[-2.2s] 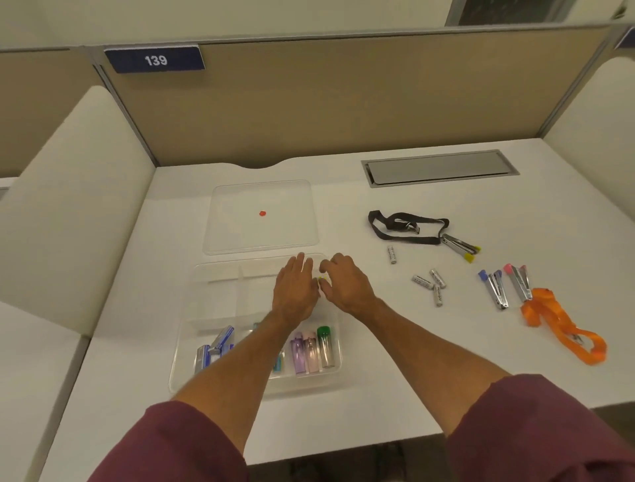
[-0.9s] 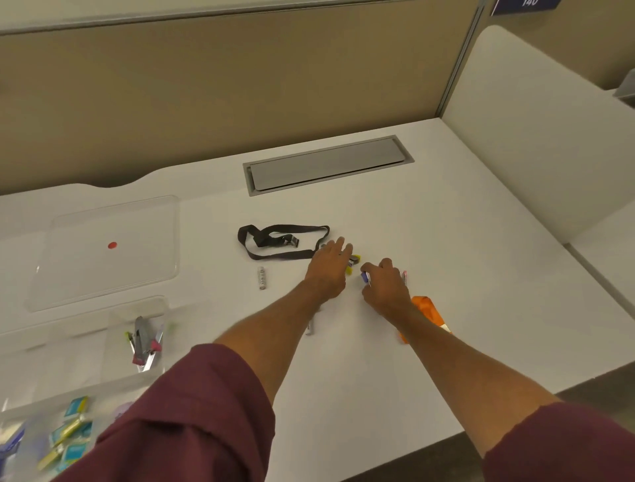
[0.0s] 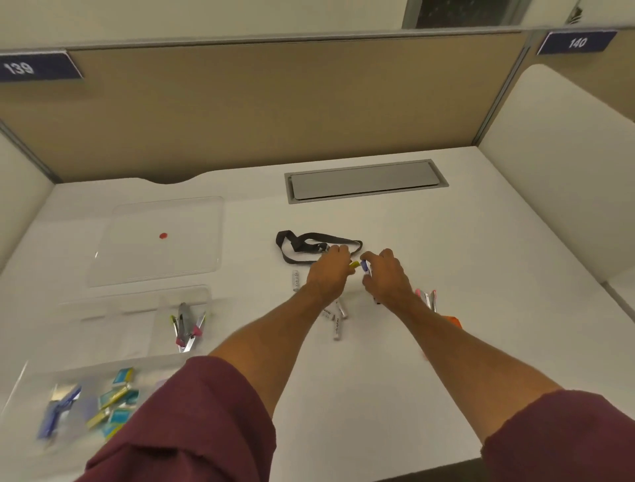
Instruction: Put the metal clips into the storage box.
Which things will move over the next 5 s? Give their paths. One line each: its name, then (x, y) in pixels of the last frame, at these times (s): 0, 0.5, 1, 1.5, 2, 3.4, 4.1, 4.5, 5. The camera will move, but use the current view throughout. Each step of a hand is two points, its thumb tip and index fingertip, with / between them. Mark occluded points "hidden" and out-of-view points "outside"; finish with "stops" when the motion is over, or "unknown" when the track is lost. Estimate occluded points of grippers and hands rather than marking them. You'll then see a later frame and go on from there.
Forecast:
yellow-tipped metal stapler: (352, 264) (230, 279) (171, 308) (177, 317) (182, 314) (174, 324) (174, 324) (174, 324) hidden
blue-tipped metal stapler: (367, 267) (247, 289) (176, 306) (175, 313) (186, 314) (200, 320) stops
pink-tipped metal stapler: (427, 299) (427, 299) (427, 299) (427, 299) (427, 299) hidden (366, 283) (269, 281) (183, 303)
left hand: (352, 266)/(343, 256) (228, 284)/(217, 270) (169, 310)/(153, 303) (174, 319)/(158, 304) (173, 315)/(170, 300) (375, 323)/(363, 293) (340, 307)/(326, 278) (248, 307)/(227, 277) (175, 337)/(148, 306)
right hand: (370, 274)/(366, 260) (251, 294)/(248, 284) (177, 310)/(177, 298) (174, 315)/(174, 302) (183, 311)/(193, 298) (423, 316)/(421, 294) (370, 301)/(365, 275) (262, 303)/(257, 272) (164, 321)/(162, 293)

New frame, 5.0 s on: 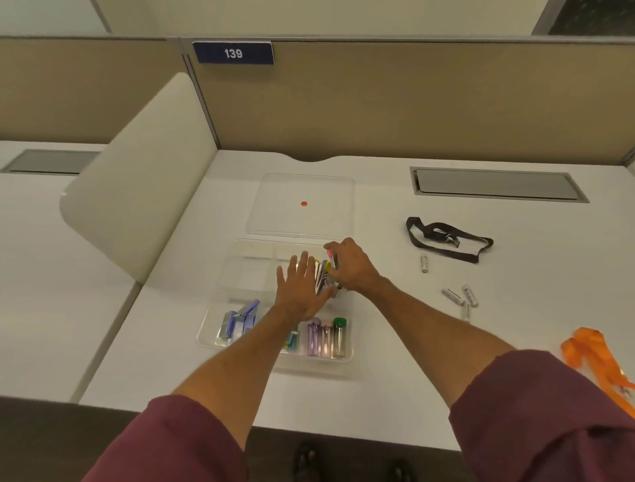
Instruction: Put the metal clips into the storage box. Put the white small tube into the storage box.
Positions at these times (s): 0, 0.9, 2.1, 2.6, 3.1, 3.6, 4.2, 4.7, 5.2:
pink-tipped metal stapler: (331, 259) (328, 273) (329, 278) stops
small white battery: (465, 311) (465, 311) hidden (468, 306) (420, 264) (312, 247) hidden hidden (298, 290)
left hand: (333, 283)/(310, 255) (339, 283)/(323, 253) (449, 304)/(445, 278) (447, 309)/(451, 301) (403, 261)/(402, 256) (293, 269)/(292, 261) (277, 278)/(281, 261) (314, 264)/(315, 248) (411, 276)/(410, 255)
right hand: (329, 267)/(327, 246) (333, 278)/(336, 272) (472, 307)/(474, 288) (470, 318)/(473, 294) (422, 276)/(421, 262) (313, 257)/(312, 245) (294, 275)/(293, 265) (330, 255)/(331, 250) (450, 279)/(449, 267)

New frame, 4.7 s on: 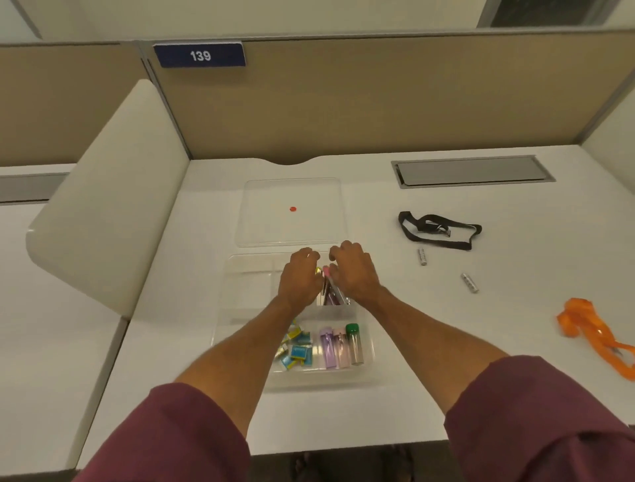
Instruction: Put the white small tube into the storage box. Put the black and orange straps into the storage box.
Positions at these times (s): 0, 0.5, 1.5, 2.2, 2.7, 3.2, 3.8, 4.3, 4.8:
small white battery: (469, 283) (462, 275) (449, 259) (338, 240) (303, 262) hidden hidden hidden hidden
left hand: (319, 272)/(316, 255) (415, 271)/(410, 251) (416, 269)/(418, 262) (312, 257)/(317, 248) (295, 292)/(293, 274) (288, 285)/(289, 265) (347, 259)/(346, 236) (457, 279)/(450, 252) (502, 285)/(494, 259)
right hand: (334, 261)/(334, 256) (451, 269)/(447, 257) (451, 264)/(444, 255) (339, 246)/(334, 234) (300, 268)/(299, 257) (300, 277)/(293, 267) (365, 259)/(366, 248) (501, 290)/(503, 277) (557, 319)/(574, 300)

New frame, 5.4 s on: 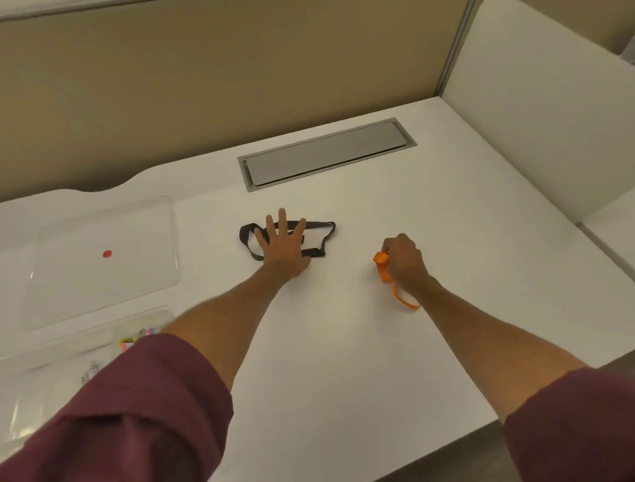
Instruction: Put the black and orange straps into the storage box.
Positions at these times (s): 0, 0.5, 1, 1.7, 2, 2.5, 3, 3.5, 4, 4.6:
black lanyard strap: (288, 238) (295, 259) (254, 255) outside outside (26, 394) outside outside outside (16, 399)
orange lanyard strap: (389, 272) (365, 253) (301, 248) (93, 315) (23, 340) outside outside outside (7, 405) (16, 402)
left hand: (308, 257)/(302, 219) (284, 252)/(288, 251) (245, 245)/(248, 245) outside outside (25, 410)/(20, 378) outside outside outside outside
right hand: (393, 262)/(388, 261) (364, 240)/(363, 239) (287, 241)/(295, 223) (68, 307)/(86, 285) (2, 339)/(16, 304) outside outside/(7, 395) outside (19, 405)/(40, 384) (23, 346)/(57, 322)

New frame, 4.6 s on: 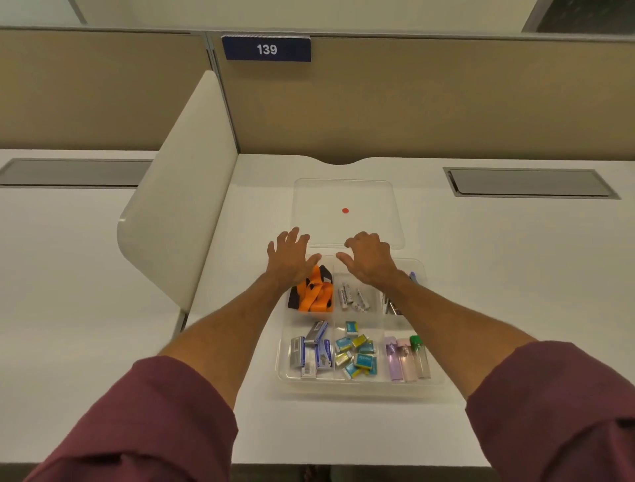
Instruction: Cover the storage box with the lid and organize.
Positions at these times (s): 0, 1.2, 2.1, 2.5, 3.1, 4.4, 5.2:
clear lid with red dot: (345, 211) (344, 209) (349, 263) (358, 300) (358, 304) (357, 311) (358, 312)
left hand: (317, 253)/(305, 234) (298, 209)/(285, 208) (274, 266)/(273, 265) (279, 304)/(277, 299) (323, 295)/(301, 275) (328, 313)/(302, 270) (303, 329)/(281, 318)
right hand: (338, 251)/(347, 244) (385, 216)/(401, 211) (404, 277)/(424, 267) (416, 314)/(436, 304) (396, 306)/(420, 270) (387, 317)/(409, 271) (416, 337)/(440, 323)

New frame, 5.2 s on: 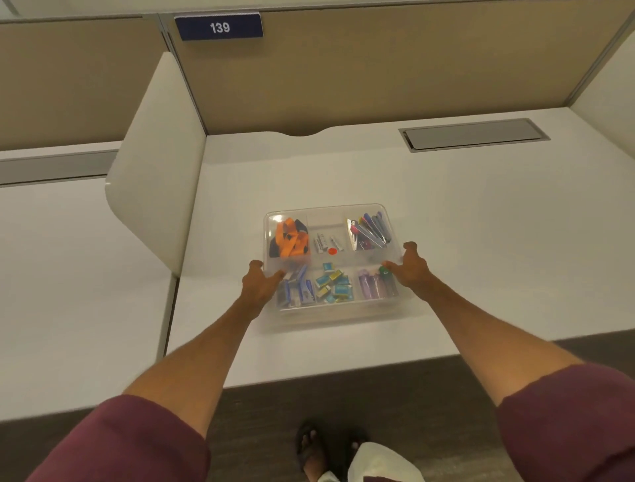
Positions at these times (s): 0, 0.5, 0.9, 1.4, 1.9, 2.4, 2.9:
left hand: (285, 269)/(265, 266) (271, 287)/(278, 291) (272, 287)/(279, 293) (269, 289)/(276, 292) (265, 269)/(271, 280) (261, 212)/(262, 228) (266, 218)/(266, 236)
right hand: (382, 263)/(402, 250) (397, 272)/(393, 275) (398, 272)/(395, 274) (399, 273)/(395, 274) (398, 260)/(396, 274) (392, 205)/(389, 224) (378, 207)/(379, 218)

